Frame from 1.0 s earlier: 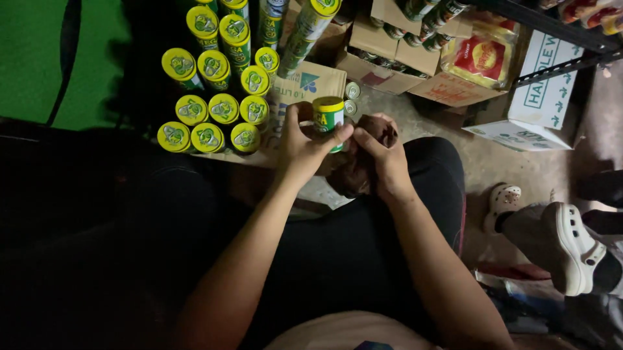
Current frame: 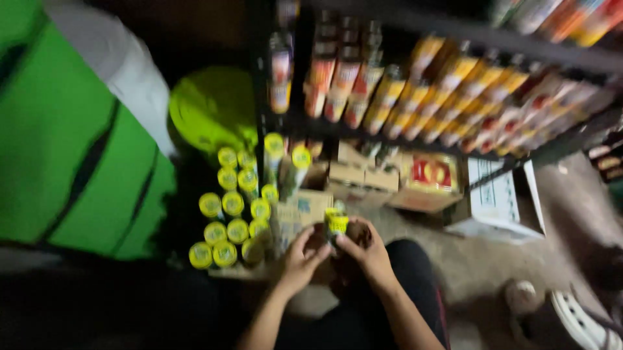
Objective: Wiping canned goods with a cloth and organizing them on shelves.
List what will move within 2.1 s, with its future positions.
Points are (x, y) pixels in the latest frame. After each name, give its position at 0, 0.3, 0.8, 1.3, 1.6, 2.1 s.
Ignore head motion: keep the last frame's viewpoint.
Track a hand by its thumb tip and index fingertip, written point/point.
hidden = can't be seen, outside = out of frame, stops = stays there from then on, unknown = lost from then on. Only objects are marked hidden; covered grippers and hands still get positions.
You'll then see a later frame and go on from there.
green sardine can with yellow lid: (336, 227) (348, 143) outside outside outside hidden
dark brown cloth: (352, 248) (372, 170) outside outside (381, 36) (332, 260)
left hand: (325, 247)/(316, 227) (335, 166)/(324, 143) (341, 10)/outside (338, 46)/(323, 1) (268, 135)/(263, 114) (258, 240)/(247, 227)
right hand: (339, 238)/(346, 221) (349, 162)/(368, 137) outside outside outside (341, 227)/(329, 226)

